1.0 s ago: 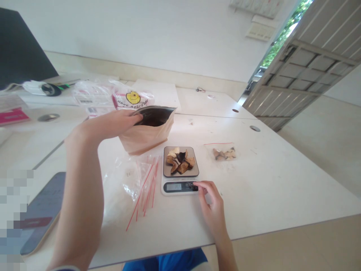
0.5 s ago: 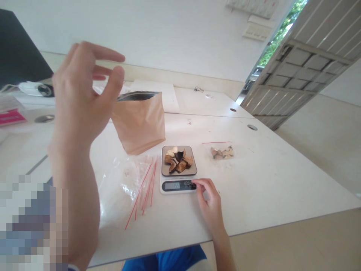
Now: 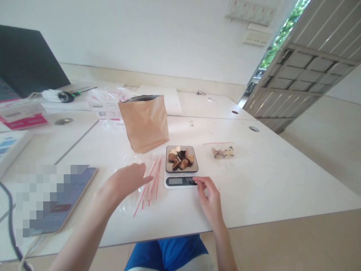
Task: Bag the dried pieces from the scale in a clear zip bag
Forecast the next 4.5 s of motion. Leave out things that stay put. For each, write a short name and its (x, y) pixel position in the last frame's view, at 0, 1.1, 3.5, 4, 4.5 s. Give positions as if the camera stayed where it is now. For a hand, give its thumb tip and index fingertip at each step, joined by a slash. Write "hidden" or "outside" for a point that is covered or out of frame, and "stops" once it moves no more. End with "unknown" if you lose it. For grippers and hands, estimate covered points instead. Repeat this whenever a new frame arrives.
clear zip bag with red seal: hidden (148, 170) hidden hidden (162, 164)
handful of dried brown pieces: (182, 163) (182, 163) (185, 161) (178, 143) (161, 174)
right hand: (199, 181)/(193, 180) (160, 184)/(160, 182) (185, 167)/(183, 147) (175, 149)/(179, 140) (183, 138)/(183, 137)

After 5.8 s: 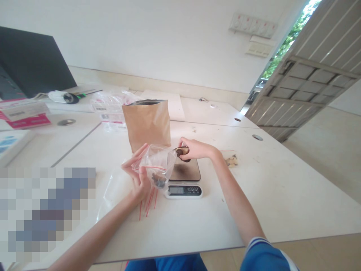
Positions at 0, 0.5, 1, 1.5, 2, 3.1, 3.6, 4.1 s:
clear zip bag with red seal: (157, 168) (158, 172) (155, 174) (148, 173) (171, 192) (168, 200) (168, 201) (169, 203)
handful of dried brown pieces: (183, 153) (162, 147) (158, 171) hidden hidden hidden hidden hidden
left hand: (141, 167)/(138, 161) (145, 170)/(142, 162) (145, 170)/(141, 162) (120, 163)/(124, 161) (146, 178)/(149, 167) (144, 184)/(146, 180) (145, 186)/(147, 188) (145, 188)/(146, 189)
right hand: (183, 159)/(180, 149) (164, 151)/(161, 134) (155, 161)/(159, 160) (161, 172)/(163, 159) (185, 181)/(182, 177) (193, 186)/(184, 179) (196, 185)/(192, 186) (197, 186)/(193, 189)

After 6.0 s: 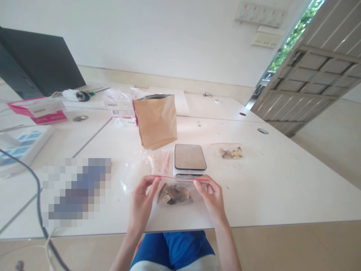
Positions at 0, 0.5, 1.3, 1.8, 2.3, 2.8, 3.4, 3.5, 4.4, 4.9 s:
left hand: (159, 178)/(158, 181) (164, 182)/(165, 180) (162, 182)/(164, 184) (160, 179)/(160, 179) (167, 183)/(170, 185) (169, 183)/(171, 187) (176, 185)/(177, 187) (177, 185)/(178, 187) (174, 180)/(175, 180) (156, 165)/(171, 184)
right hand: (194, 181)/(194, 183) (193, 182)/(189, 182) (194, 182)/(189, 181) (186, 182)/(184, 182) (186, 185)/(182, 181) (183, 184)/(182, 184) (184, 187)/(183, 178) (182, 186)/(182, 178) (180, 178)/(184, 178) (202, 170)/(190, 164)

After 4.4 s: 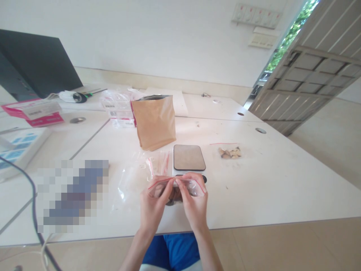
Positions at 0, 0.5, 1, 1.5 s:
clear zip bag with red seal: (175, 192) (177, 192) (213, 176) (232, 155)
left hand: (173, 181)/(174, 181) (155, 167)/(170, 185) (151, 161)/(169, 165) (151, 99)/(151, 86)
right hand: (180, 179)/(183, 179) (201, 171)/(190, 165) (234, 154)/(222, 154) (229, 154)/(234, 149)

